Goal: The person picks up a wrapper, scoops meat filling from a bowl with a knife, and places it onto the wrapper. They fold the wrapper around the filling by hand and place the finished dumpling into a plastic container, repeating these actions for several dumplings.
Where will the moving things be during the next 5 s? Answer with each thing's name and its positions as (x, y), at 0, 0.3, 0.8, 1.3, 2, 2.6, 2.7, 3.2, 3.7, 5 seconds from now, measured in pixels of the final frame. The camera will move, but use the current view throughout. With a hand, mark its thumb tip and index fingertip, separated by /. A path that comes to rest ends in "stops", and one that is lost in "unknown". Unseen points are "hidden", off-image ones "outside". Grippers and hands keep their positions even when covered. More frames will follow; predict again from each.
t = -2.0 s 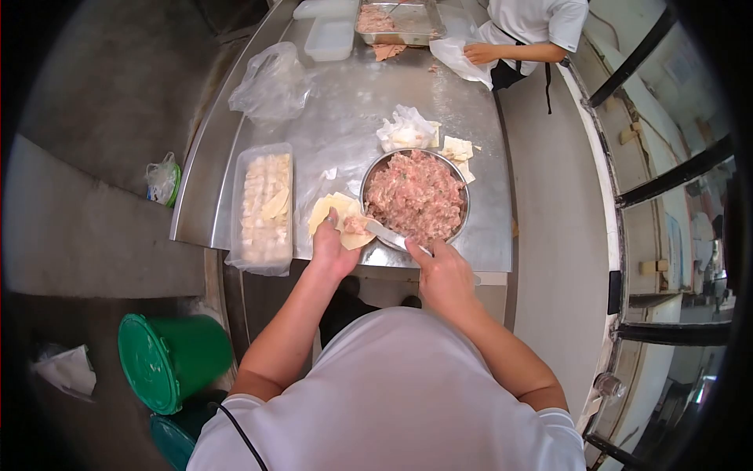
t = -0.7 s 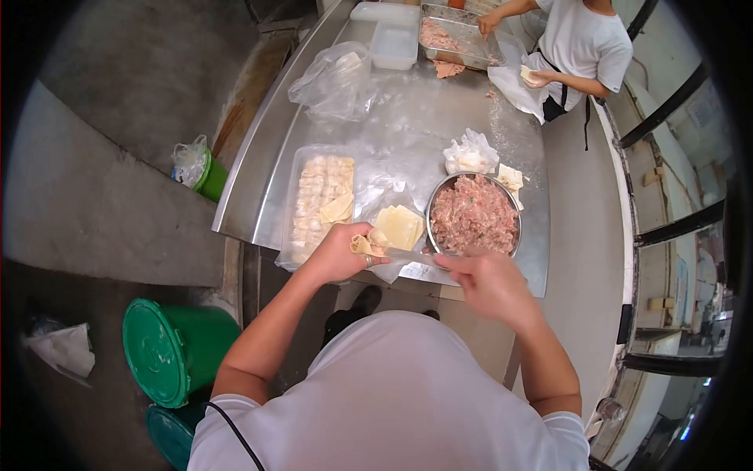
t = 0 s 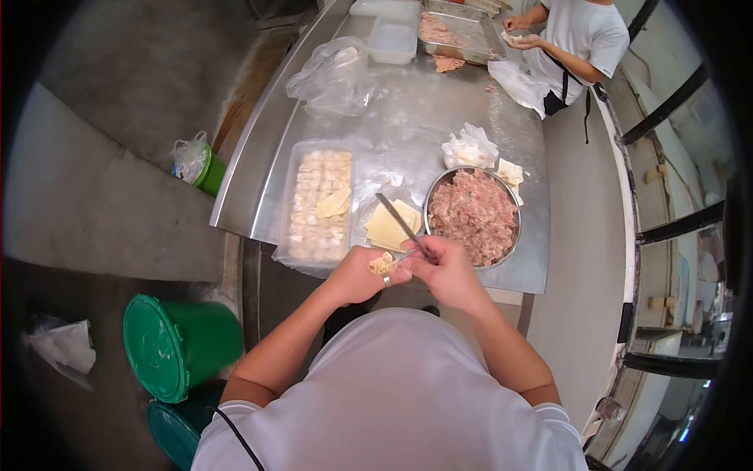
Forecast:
metal table knife: (406, 228) (464, 213) (450, 226) (438, 237) (427, 241) (420, 239) (421, 239) (404, 241) (415, 241) (484, 263)
yellow dumpling wrapper: (381, 265) (322, 236) (284, 223) (292, 245) (294, 252) (293, 251) (291, 249) (292, 251) stops
left hand: (408, 274)/(398, 273) (324, 221)/(346, 231) (295, 230)/(292, 227) (288, 251)/(291, 238) (287, 253)/(292, 247) (289, 246)/(288, 242) (287, 242)/(288, 241) (286, 249)/(290, 247) (287, 246)/(288, 244) (398, 237)/(397, 233)
right hand: (407, 262)/(405, 253) (447, 244)/(445, 235) (438, 256)/(437, 248) (428, 264)/(426, 256) (421, 269)/(419, 264) (412, 267)/(412, 261) (411, 265)/(411, 259) (391, 268)/(392, 261) (401, 267)/(403, 260) (474, 284)/(473, 281)

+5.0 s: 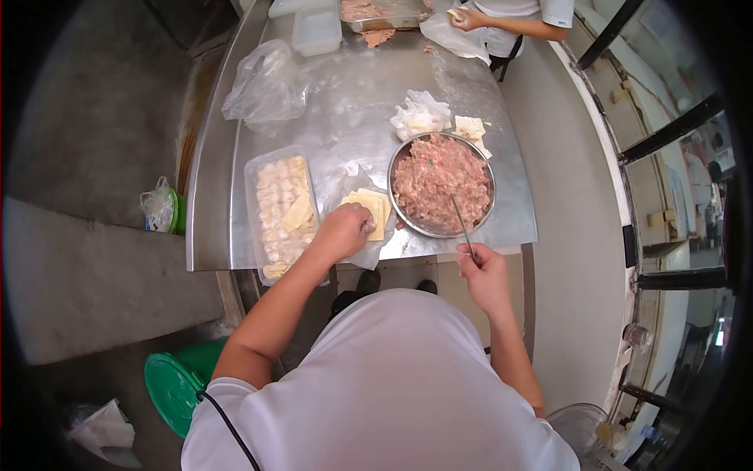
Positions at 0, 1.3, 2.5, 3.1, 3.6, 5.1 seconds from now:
metal table knife: (464, 230) (382, 205) (448, 236) (443, 231) (456, 224) (449, 235)
yellow dumpling wrapper: (369, 212) (305, 185) (351, 206) (394, 194) (403, 197) (402, 209)
left hand: (369, 227)/(367, 223) (278, 178)/(292, 169) (328, 191)/(348, 187) (372, 183)/(390, 179) (378, 182)/(397, 179) (384, 186)/(407, 192)
right hand: (459, 254)/(457, 251) (382, 226)/(382, 227) (454, 242)/(445, 229) (464, 265)/(454, 240) (468, 252)/(466, 227) (467, 257)/(453, 235)

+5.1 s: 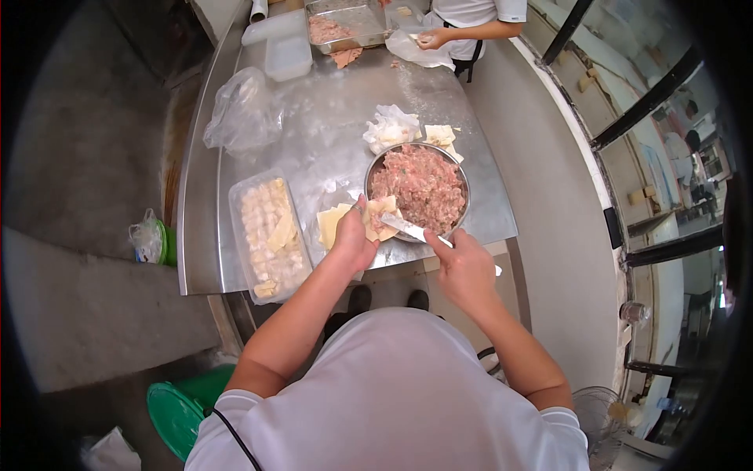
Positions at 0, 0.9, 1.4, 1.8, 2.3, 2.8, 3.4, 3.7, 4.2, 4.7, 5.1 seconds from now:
metal table knife: (426, 235) (412, 239) (399, 238) (417, 249) (356, 229) (372, 226) (364, 239) (366, 241) (378, 241) (406, 237) (464, 227)
yellow dumpling wrapper: (380, 218) (396, 202) (363, 219) (374, 237) (358, 256) (255, 248) (249, 267) (259, 275) stops
yellow dumpling wrapper: hidden hidden hidden hidden hidden hidden hidden hidden hidden (340, 229) (333, 214)
left hand: (361, 198)/(383, 201) (346, 181)/(369, 197) (375, 241)/(370, 221) (397, 244)/(386, 236) (387, 272)/(375, 261) (262, 232)/(273, 249) (259, 274)/(251, 267) (254, 282)/(256, 272) (257, 283)/(258, 276) (293, 248)/(287, 244) (325, 214)/(328, 214)
right hand: (446, 254)/(429, 235) (420, 256)/(412, 241) (429, 256)/(408, 240) (405, 258)/(403, 250) (374, 257)/(373, 255) (375, 258)/(376, 260) (371, 267)/(371, 270) (372, 269)/(373, 271) (381, 271)/(381, 273) (406, 267)/(405, 268) (483, 246)/(474, 231)

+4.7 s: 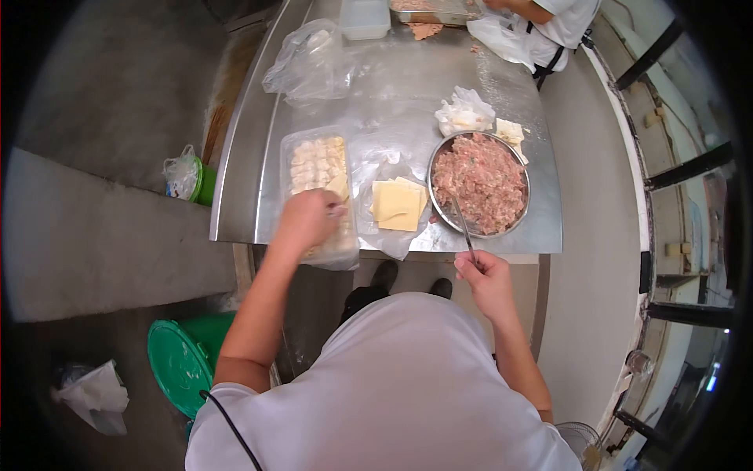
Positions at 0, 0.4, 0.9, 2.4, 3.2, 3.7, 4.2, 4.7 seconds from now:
metal table knife: (465, 230) (522, 233) (515, 235) (486, 237) (469, 229) (468, 232) (472, 227) (423, 204)
yellow dumpling wrapper: (398, 205) (392, 187) (397, 197) (436, 197) (446, 199) (426, 200) (424, 222) (412, 242)
left hand: (344, 213)/(338, 207) (385, 185)/(386, 186) (384, 182)/(396, 181) (417, 182)/(429, 180) (421, 172)/(449, 182) (440, 230)/(441, 212) (450, 233)/(439, 231) (441, 258)/(433, 252)
right hand: (459, 261)/(456, 261) (535, 258)/(531, 240) (533, 251)/(531, 247) (500, 266)/(493, 239) (491, 262)/(480, 236) (486, 260)/(473, 241) (464, 253)/(464, 242) (429, 241)/(432, 239)

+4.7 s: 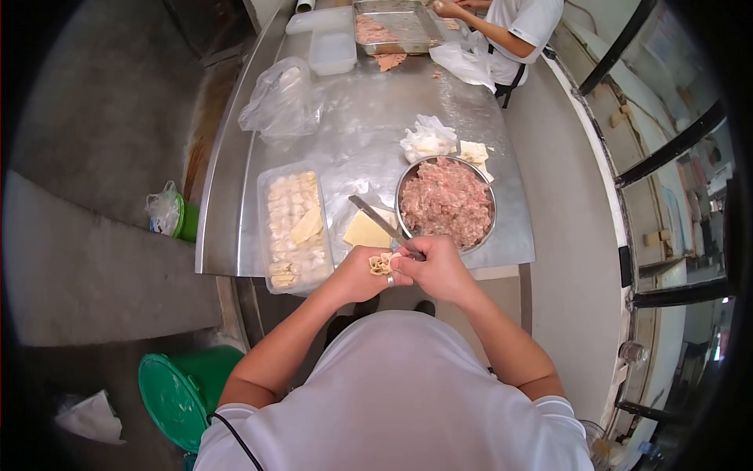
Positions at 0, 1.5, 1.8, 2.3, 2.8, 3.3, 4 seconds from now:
metal table knife: (388, 228) (403, 243) (410, 246) (440, 245) (456, 259) (475, 228) (482, 244)
yellow dumpling wrapper: (381, 264) (275, 254) stops
yellow dumpling wrapper: hidden (363, 235) (363, 235) (375, 229) (378, 229) (343, 209) (382, 231)
left hand: (409, 277)/(403, 272) (271, 259)/(270, 252) (273, 256)/(273, 253) (381, 250)/(372, 241) (379, 239)/(372, 237) (319, 197)/(335, 194) (362, 214)/(382, 210)
right hand: (396, 261)/(400, 260) (401, 275)/(402, 274) (407, 277)/(407, 277) (433, 277)/(435, 275) (448, 285)/(447, 285) (489, 252)/(480, 248) (510, 258)/(499, 250)

